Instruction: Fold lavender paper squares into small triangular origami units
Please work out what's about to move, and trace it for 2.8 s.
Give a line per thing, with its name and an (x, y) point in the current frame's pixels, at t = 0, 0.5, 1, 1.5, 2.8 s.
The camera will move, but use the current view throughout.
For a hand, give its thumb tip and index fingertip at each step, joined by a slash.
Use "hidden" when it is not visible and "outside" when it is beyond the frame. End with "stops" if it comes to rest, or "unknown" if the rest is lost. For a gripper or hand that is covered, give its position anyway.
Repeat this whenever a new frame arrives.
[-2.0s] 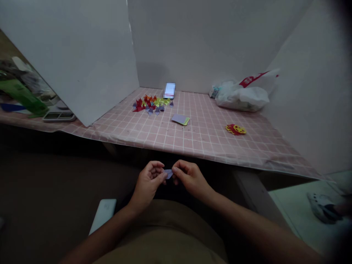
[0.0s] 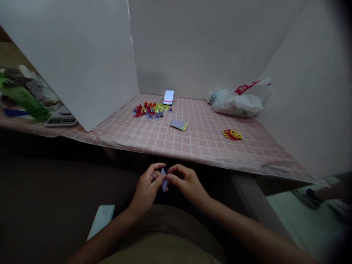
right hand: (167, 176)/(168, 177) (168, 176)/(171, 177) (171, 175)/(169, 171) (171, 175)/(166, 169) (168, 172)/(169, 176)

